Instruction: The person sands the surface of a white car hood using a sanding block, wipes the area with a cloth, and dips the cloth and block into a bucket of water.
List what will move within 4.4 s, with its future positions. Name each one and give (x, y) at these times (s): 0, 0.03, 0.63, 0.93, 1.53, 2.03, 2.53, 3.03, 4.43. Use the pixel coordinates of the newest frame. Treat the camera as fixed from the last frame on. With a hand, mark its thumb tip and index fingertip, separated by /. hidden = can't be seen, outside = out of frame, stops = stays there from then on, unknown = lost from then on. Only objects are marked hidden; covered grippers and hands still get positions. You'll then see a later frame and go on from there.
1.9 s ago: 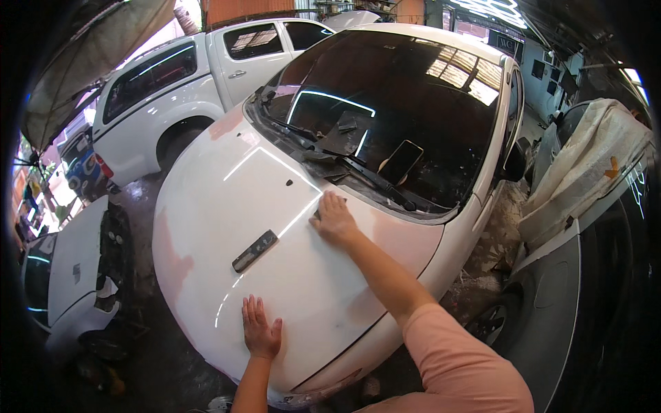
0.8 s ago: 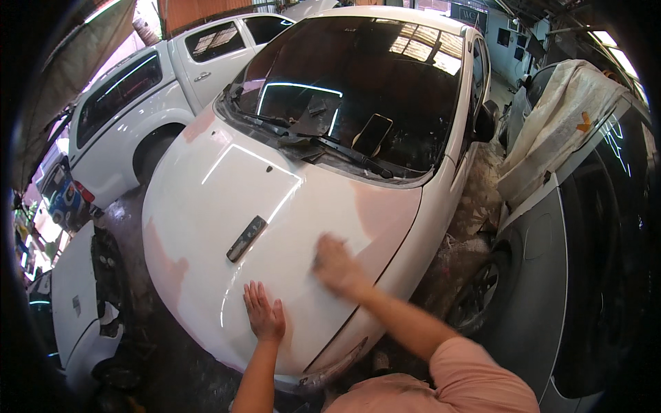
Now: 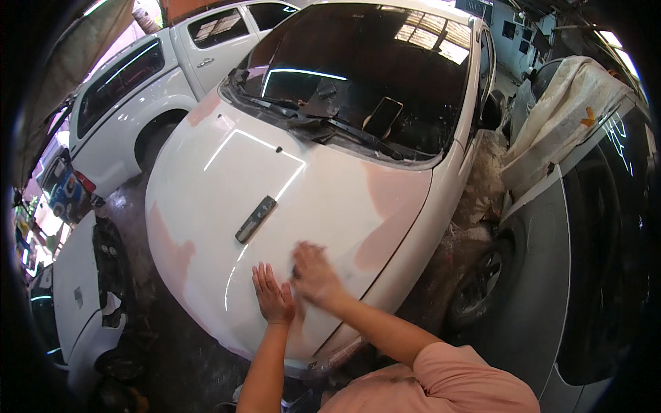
small black sanding block: (299, 268) (299, 267) (376, 207) (305, 261) (404, 181) (398, 181) (467, 262) (490, 314) (483, 317)
left hand: (286, 283)/(268, 264) (284, 283)/(266, 265) (288, 282)/(271, 263) (287, 283)/(269, 264) (292, 281)/(274, 261) (289, 282)/(271, 263) (386, 228)/(383, 198) (399, 211)/(400, 183) (395, 218)/(396, 189)
right hand: (306, 269)/(312, 240) (294, 282)/(298, 252) (367, 217)/(379, 192) (306, 263)/(312, 235) (393, 181)/(411, 167) (388, 186)/(402, 170) (464, 271)/(480, 253) (486, 318)/(498, 307) (479, 322)/(493, 309)

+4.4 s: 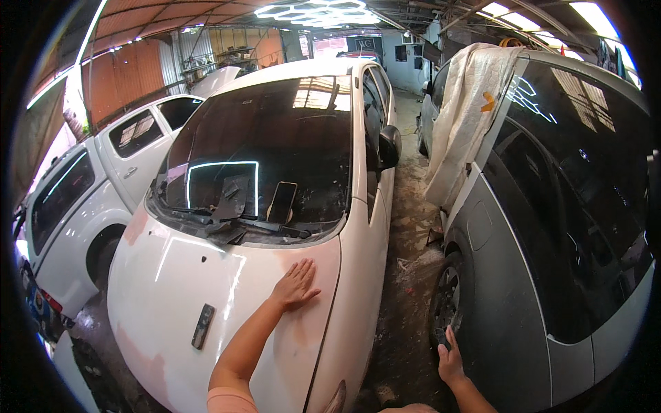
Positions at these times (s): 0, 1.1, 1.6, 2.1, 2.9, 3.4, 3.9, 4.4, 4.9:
small black sanding block: (444, 339) (424, 353) (315, 311) (311, 307) (328, 284) (311, 304) (284, 326) (285, 339) (312, 316)
left hand: (319, 290)/(312, 264) (300, 319)/(293, 292) (277, 358)/(264, 336) (266, 368)/(251, 349) (264, 366)/(253, 350) (263, 367)/(252, 350) (254, 374)/(241, 358) (254, 376)/(239, 359) (259, 373)/(242, 355)
right hand: (441, 345)/(451, 327) (426, 357)/(429, 340) (311, 320)/(311, 297) (302, 319)/(310, 296) (312, 301)/(322, 278) (302, 309)/(314, 286) (284, 334)/(287, 313) (283, 342)/(288, 319) (302, 325)/(314, 302)

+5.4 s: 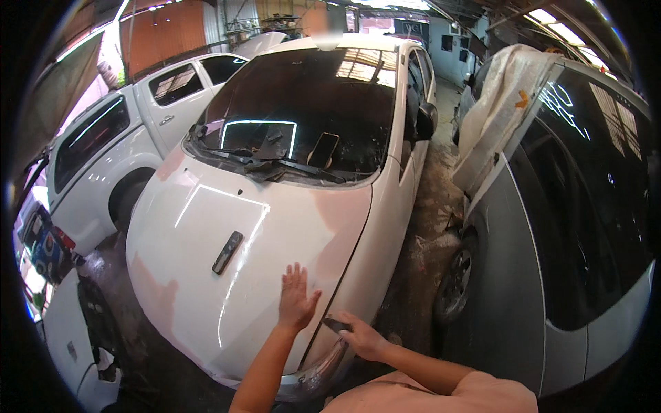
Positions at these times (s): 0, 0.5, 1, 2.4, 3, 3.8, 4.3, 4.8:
small black sanding block: (336, 325) (438, 267) hidden hidden hidden hidden hidden hidden
left hand: (320, 292)/(304, 269) (308, 215)/(283, 212) (302, 204)/(276, 210) (354, 201)/(334, 216) (302, 217)/(283, 239) (333, 205)/(314, 223) (378, 193)/(356, 204) (378, 298)/(361, 305)
right hand: (341, 333)/(339, 314) (438, 269)/(438, 262) (461, 267)/(463, 272) (406, 228)/(404, 229) (406, 227)/(404, 228) (407, 228)/(403, 229) (413, 233)/(408, 234) (410, 250)/(399, 255)

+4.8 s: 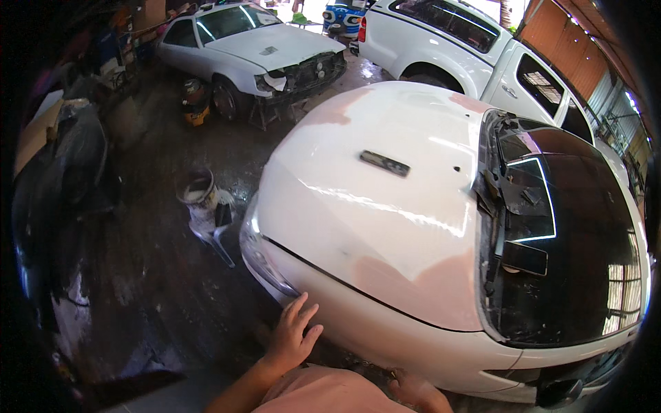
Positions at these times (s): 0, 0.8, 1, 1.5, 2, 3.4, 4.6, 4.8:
small black sanding block: hidden (231, 269) (231, 260) (224, 273) (215, 279) hidden (189, 234) (188, 229)
black sandpaper sheet with yellow backing: (517, 196) (517, 196) (517, 196) (509, 192) (497, 173) (197, 192) (206, 182) (207, 183)
left hand: (321, 329)/(316, 308) (225, 270)/(228, 264) (218, 263)/(216, 257) (213, 280)/(209, 271) (206, 286)/(200, 278) (211, 223)/(213, 222) (192, 243)/(191, 245) (223, 241)/(227, 243)
right hand: (389, 381)/(388, 368) (275, 283)/(275, 273) (344, 274)/(348, 263) (488, 192)/(488, 190) (512, 182)/(514, 185) (207, 197)/(208, 193) (207, 182)/(212, 179) (207, 183)/(213, 180)

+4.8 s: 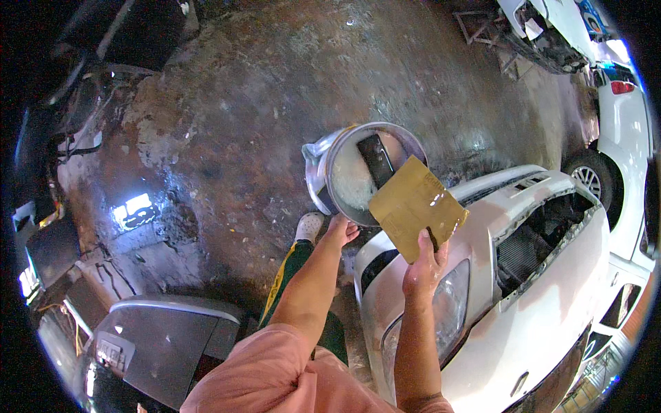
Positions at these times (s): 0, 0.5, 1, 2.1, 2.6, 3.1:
small black sanding block: (313, 205) (343, 249) (394, 320) hidden hidden hidden
black sandpaper sheet with yellow backing: (417, 209) (413, 291) (428, 402) outside outside outside
left hand: (348, 210)/(351, 215) (357, 231)/(378, 249) (404, 347)/(407, 331) (428, 408)/(435, 397) (437, 391)/(442, 379) (445, 411)/(446, 385)
right hand: (423, 233)/(431, 218) (427, 299)/(426, 279) (410, 361)/(420, 344) (445, 406)/(445, 402) (442, 410)/(450, 404) (413, 409)/(422, 410)

